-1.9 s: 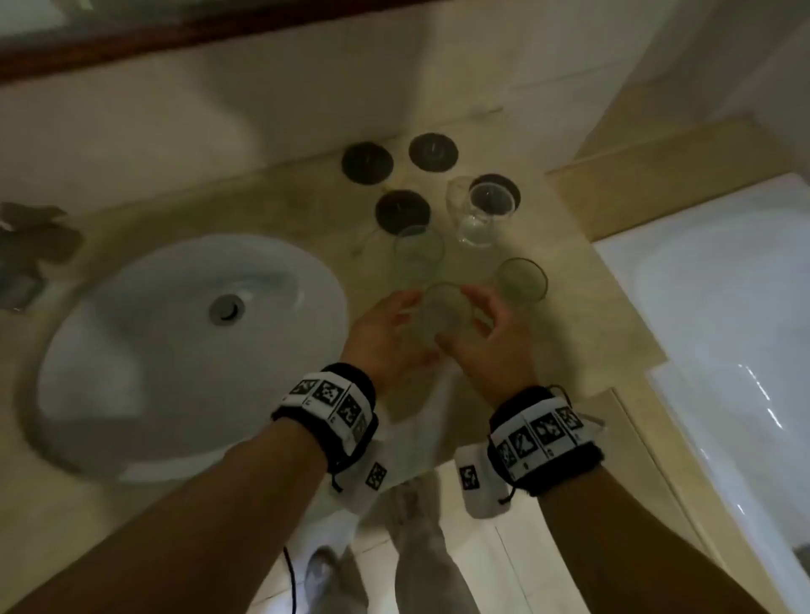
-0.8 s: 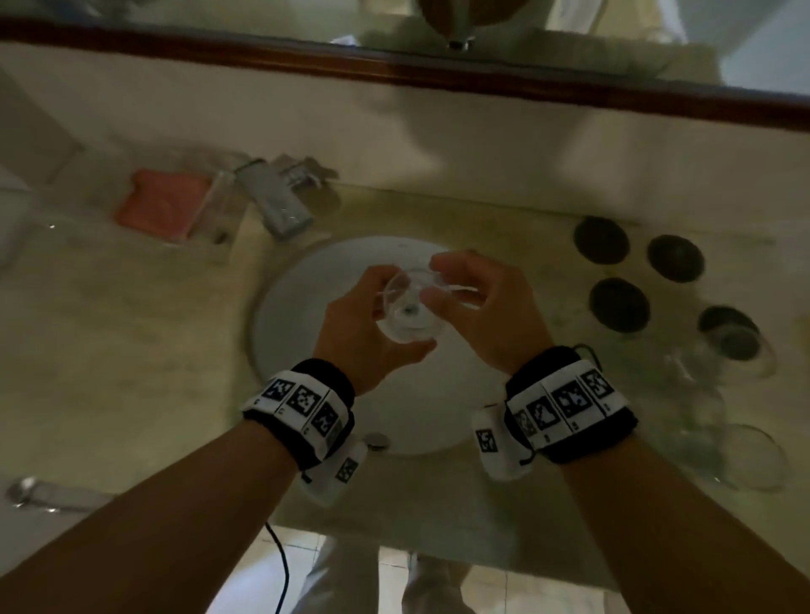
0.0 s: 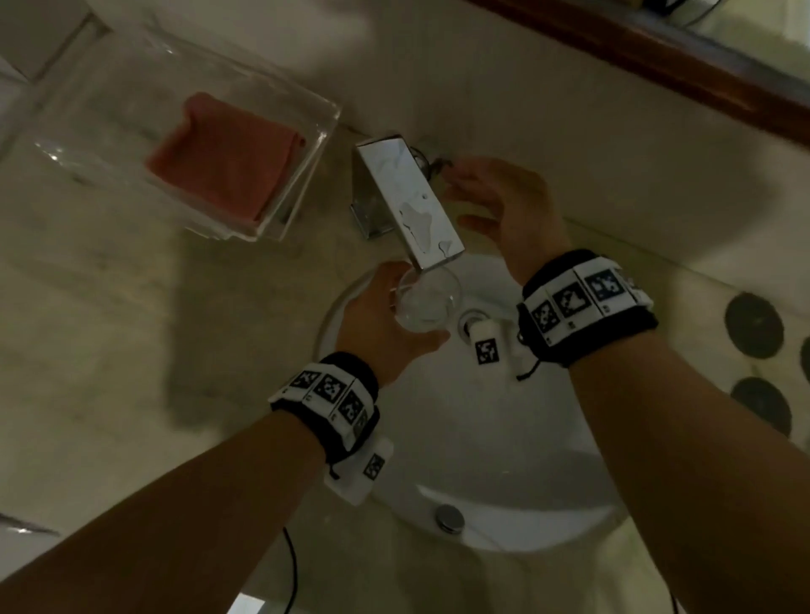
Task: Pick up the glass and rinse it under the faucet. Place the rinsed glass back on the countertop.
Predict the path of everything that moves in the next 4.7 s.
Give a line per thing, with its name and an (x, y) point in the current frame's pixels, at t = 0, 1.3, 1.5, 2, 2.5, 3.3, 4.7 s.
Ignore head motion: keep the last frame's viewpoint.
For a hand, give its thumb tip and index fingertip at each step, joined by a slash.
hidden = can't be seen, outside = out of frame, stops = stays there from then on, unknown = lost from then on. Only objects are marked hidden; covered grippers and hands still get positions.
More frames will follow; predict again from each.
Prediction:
clear drinking glass: (427, 299) (427, 346) (427, 313) (421, 316) (421, 299) (415, 351) (699, 408)
chrome faucet handle: (439, 167) (456, 168) (456, 168) (456, 168) (456, 168) (456, 175) hidden
left hand: (449, 333)/(413, 277) (434, 307)/(421, 336) (443, 309)/(419, 288) (425, 305)/(403, 304) (450, 336)/(427, 280) (432, 310)/(420, 338) (734, 474)/(750, 402)
right hand: (475, 173)/(451, 172) (435, 311)/(438, 333) (437, 316)/(439, 299) (440, 309)/(437, 301) (433, 315)/(438, 289) (470, 207)/(473, 175) (766, 508)/outside

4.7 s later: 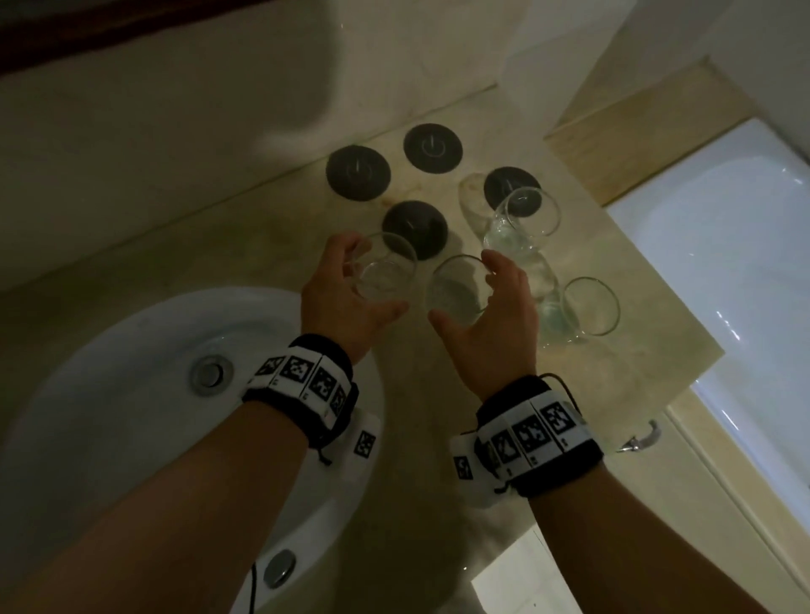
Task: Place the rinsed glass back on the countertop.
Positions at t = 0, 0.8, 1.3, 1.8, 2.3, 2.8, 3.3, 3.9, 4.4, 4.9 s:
clear drinking glass: (459, 291) (278, 292) (58, 434) outside (18, 456) (102, 478) (59, 468) (32, 460) (22, 457) (76, 473)
left hand: (407, 303)/(367, 242) (306, 357)/(261, 257) (110, 446)/(34, 412) (41, 470)/outside (72, 467)/(4, 444) (52, 454)/(101, 492) (32, 456)/(55, 448) (68, 470)/(26, 443) (55, 469)/(24, 442) (26, 447)/(80, 445)
right hand: (428, 310)/(482, 251) (243, 345)/(302, 227) outside outside (61, 482)/(31, 423) (57, 462)/(120, 467) (13, 474)/(80, 444) (36, 511)/(55, 430) (38, 499)/(56, 423) (43, 457)/(92, 455)

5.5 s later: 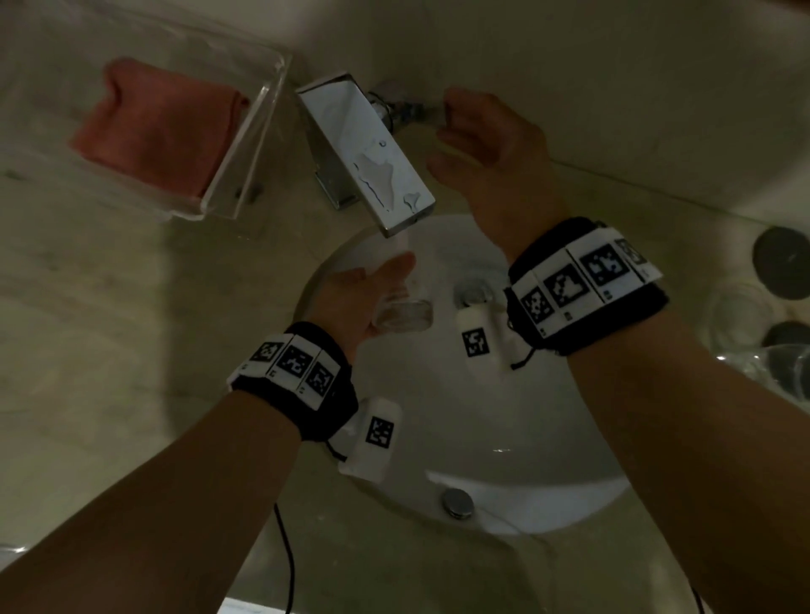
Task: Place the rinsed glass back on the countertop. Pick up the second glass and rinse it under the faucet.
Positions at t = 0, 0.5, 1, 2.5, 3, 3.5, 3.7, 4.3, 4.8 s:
clear drinking glass: (404, 301) (430, 323) (712, 409) (779, 499) stops
clear drinking glass: hidden hidden outside outside outside (548, 401) (408, 324) (380, 265) (400, 269)
left hand: (417, 254)/(408, 274) (441, 260)/(428, 304) (719, 474)/(722, 370) outside outside (524, 405)/(474, 313) (443, 357)/(396, 289) (426, 305)/(380, 243) (425, 309)/(392, 248)
right hand: (427, 157)/(447, 101) (433, 282)/(448, 328) (696, 465)/(759, 414) outside outside (561, 306)/(546, 266) (477, 181)/(442, 193) (446, 216)/(436, 173) (409, 317)/(414, 251)

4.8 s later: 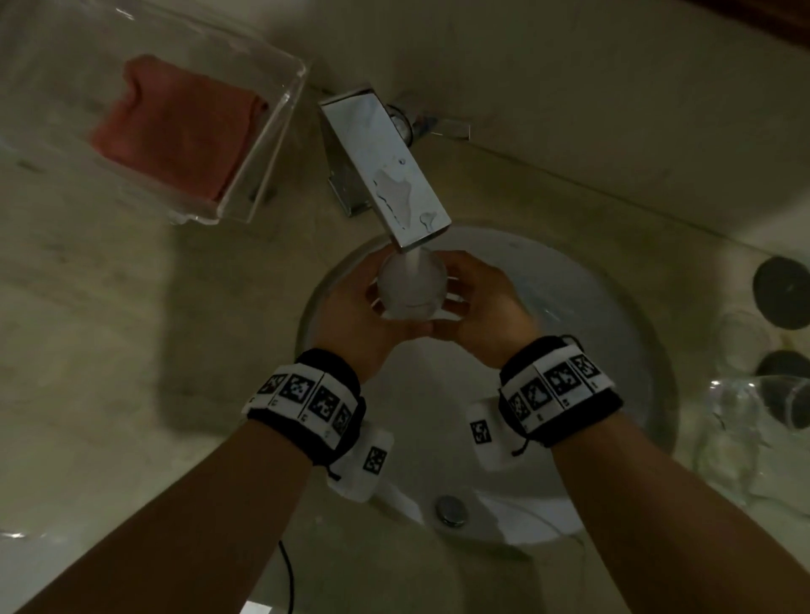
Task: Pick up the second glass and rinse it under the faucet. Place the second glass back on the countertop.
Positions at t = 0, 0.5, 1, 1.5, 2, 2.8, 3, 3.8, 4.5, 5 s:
clear drinking glass: (413, 285) (414, 348) (414, 293) (411, 293) (407, 278) (434, 349) (462, 347) (730, 444) (631, 448) (601, 430)
left hand: (432, 321)/(402, 258) (410, 290)/(414, 333) (415, 278)/(412, 274) (441, 305)/(418, 272) (433, 326)/(403, 252) (469, 323)/(441, 359) (529, 338)/(503, 357) outside outside outside
right hand: (415, 327)/(424, 262) (413, 311)/(415, 335) (424, 291)/(427, 274) (446, 286)/(435, 269) (447, 196)/(475, 132) (466, 319)/(462, 359) (536, 325)/(514, 351) outside outside outside

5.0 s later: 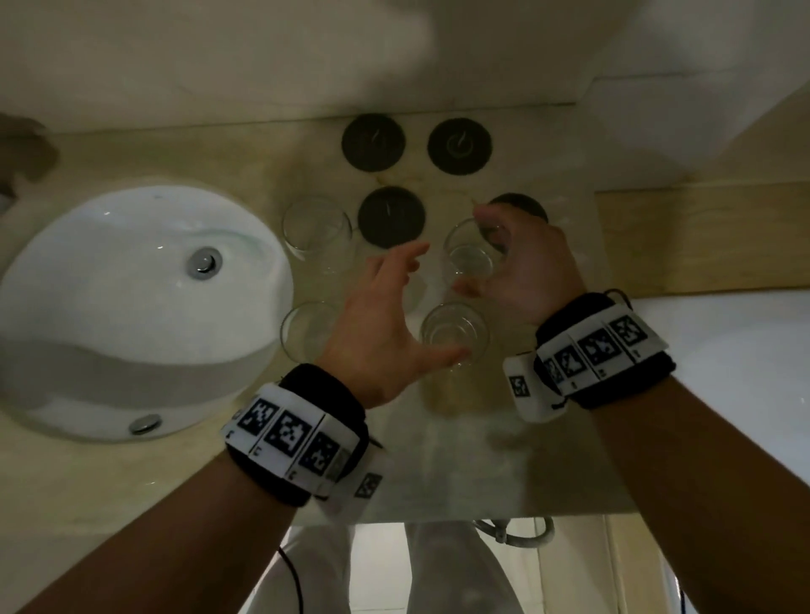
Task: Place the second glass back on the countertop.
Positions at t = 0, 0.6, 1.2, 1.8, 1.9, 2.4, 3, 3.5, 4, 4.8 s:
clear drinking glass: (472, 249) (294, 202) (31, 282) (50, 259) (58, 259) (65, 251) (118, 297) (92, 270) (78, 257) (119, 305)
left hand: (474, 353)/(429, 241) (276, 265)/(219, 154) (3, 311)/outside (27, 275)/outside (33, 274)/(2, 241) (12, 261)/(10, 228) (47, 258)/(79, 278) (20, 242)/(58, 250) (54, 265)/(29, 229) (58, 265)/(92, 299)
right hand: (450, 286)/(475, 208) (186, 250)/(228, 121) outside (16, 197)/outside (60, 254)/(30, 220) (30, 279)/(50, 231) (62, 263)/(102, 283) (55, 241)/(76, 246) (67, 234)/(55, 222) outside

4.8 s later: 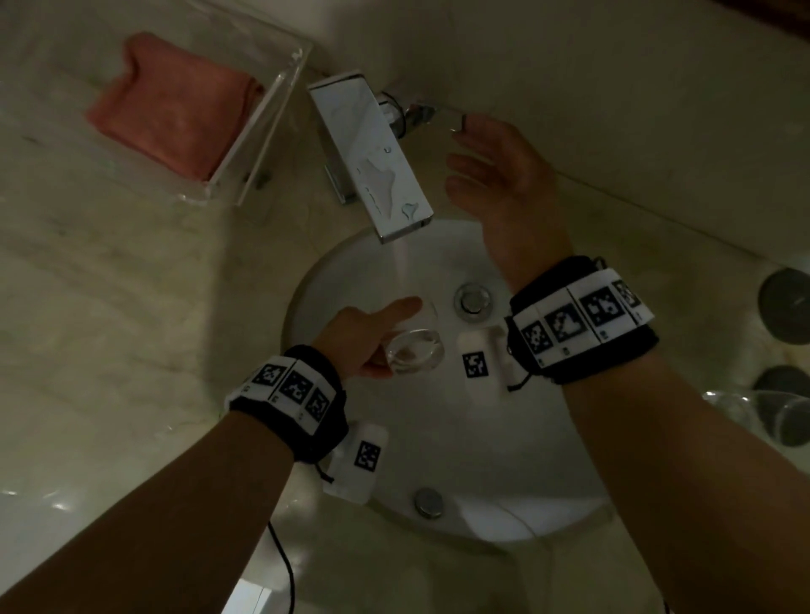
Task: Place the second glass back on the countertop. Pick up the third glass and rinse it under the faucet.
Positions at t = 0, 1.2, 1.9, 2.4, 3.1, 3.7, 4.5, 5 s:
clear drinking glass: (414, 339) outside outside outside hidden hidden hidden hidden
folded pink cloth: (176, 106) (176, 106) (176, 106) (176, 106) (176, 106) (176, 106) (210, 100) (531, 119)
left hand: (417, 299)/(409, 335) outside outside outside outside (259, 225)/(276, 188) (178, 62)/(178, 102) (498, 149)/(503, 19)
right hand: (450, 182)/(462, 128) outside outside outside outside (296, 267)/(295, 213) (281, 157)/(286, 132) (571, 127)/(582, 124)

